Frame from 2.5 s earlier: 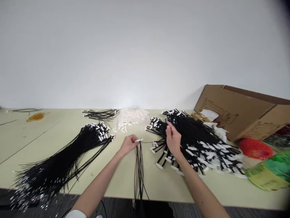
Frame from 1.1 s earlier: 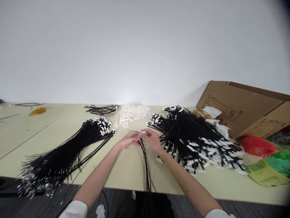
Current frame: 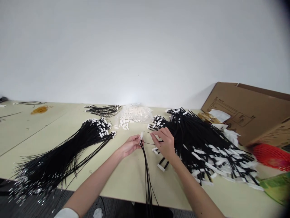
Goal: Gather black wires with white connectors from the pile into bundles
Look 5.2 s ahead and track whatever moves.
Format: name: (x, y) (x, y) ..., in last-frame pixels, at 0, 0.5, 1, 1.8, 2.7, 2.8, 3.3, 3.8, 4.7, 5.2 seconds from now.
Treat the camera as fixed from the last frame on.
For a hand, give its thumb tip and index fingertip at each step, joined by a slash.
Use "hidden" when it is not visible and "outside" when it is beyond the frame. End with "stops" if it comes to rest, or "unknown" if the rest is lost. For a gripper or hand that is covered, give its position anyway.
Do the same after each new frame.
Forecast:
right hand: (154, 134)/(152, 135) (151, 136)/(151, 138) (150, 137)/(149, 139) (148, 140)/(146, 142) (145, 143)/(140, 142) (145, 143)/(141, 143) (144, 145)/(140, 144) (145, 143)/(141, 142) (167, 127)/(165, 125) (152, 136)/(151, 138)

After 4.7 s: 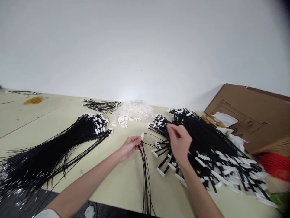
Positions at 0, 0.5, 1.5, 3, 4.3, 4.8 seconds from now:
left hand: (143, 138)/(143, 142) (141, 136)/(142, 140) (138, 134)/(139, 136) (139, 135)/(140, 139) (144, 139)/(146, 142) (144, 139)/(145, 143)
right hand: (171, 127)/(168, 125) (153, 136)/(152, 138) (159, 133)/(158, 140) (144, 144)/(140, 142) (147, 138)/(144, 140) (146, 138)/(145, 139)

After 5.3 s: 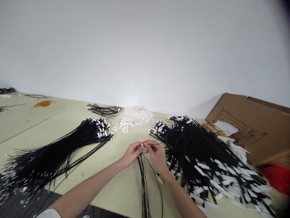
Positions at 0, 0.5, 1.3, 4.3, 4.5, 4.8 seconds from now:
black wire harness with white connector: (143, 179) (140, 176) (95, 98) hidden hidden hidden
bunch of black wires: hidden hidden hidden (65, 87) (80, 79) (131, 151)
left hand: (145, 146)/(148, 148) (142, 142)/(144, 143) (99, 63)/(97, 65) (57, 43)/(64, 54) (75, 19)/(84, 35) (137, 78)/(140, 83)

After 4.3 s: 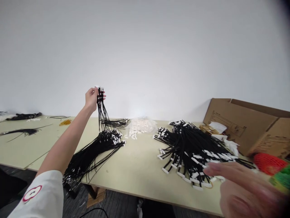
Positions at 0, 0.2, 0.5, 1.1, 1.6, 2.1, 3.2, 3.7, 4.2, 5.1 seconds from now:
bunch of black wires: (101, 109) (115, 105) (143, 138) (147, 160) (148, 166) stops
left hand: (97, 87)/(99, 91) (110, 79)/(113, 84) (141, 100)/(143, 102) (147, 138)/(145, 135) (149, 144)/(148, 139) (151, 145)/(153, 146) (141, 137)/(142, 134) (149, 141)/(148, 139) (151, 142)/(149, 139) (151, 142)/(152, 142)

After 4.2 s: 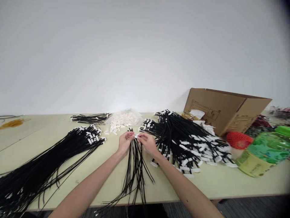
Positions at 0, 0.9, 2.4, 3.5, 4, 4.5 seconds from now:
left hand: (136, 135)/(134, 133) (136, 136)/(137, 135) (137, 137)/(137, 138) (137, 137)/(136, 139) (135, 135)/(136, 136) (134, 136)/(135, 135)
right hand: (138, 137)/(138, 137) (142, 135)/(141, 134) (141, 135)/(139, 135) (140, 141)/(136, 140) (146, 130)/(144, 130) (170, 121)/(168, 117)

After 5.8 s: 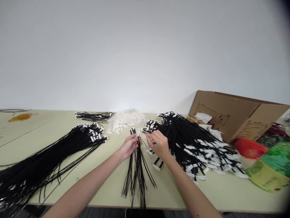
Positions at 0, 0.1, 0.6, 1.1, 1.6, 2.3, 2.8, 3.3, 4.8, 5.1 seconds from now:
right hand: (149, 136)/(147, 138) (149, 136)/(146, 137) (148, 137)/(146, 138) (147, 139)/(144, 139) (147, 137)/(144, 135) (142, 142)/(138, 143) (148, 132)/(147, 132) (173, 122)/(172, 119) (148, 136)/(150, 142) (148, 136)/(150, 142)

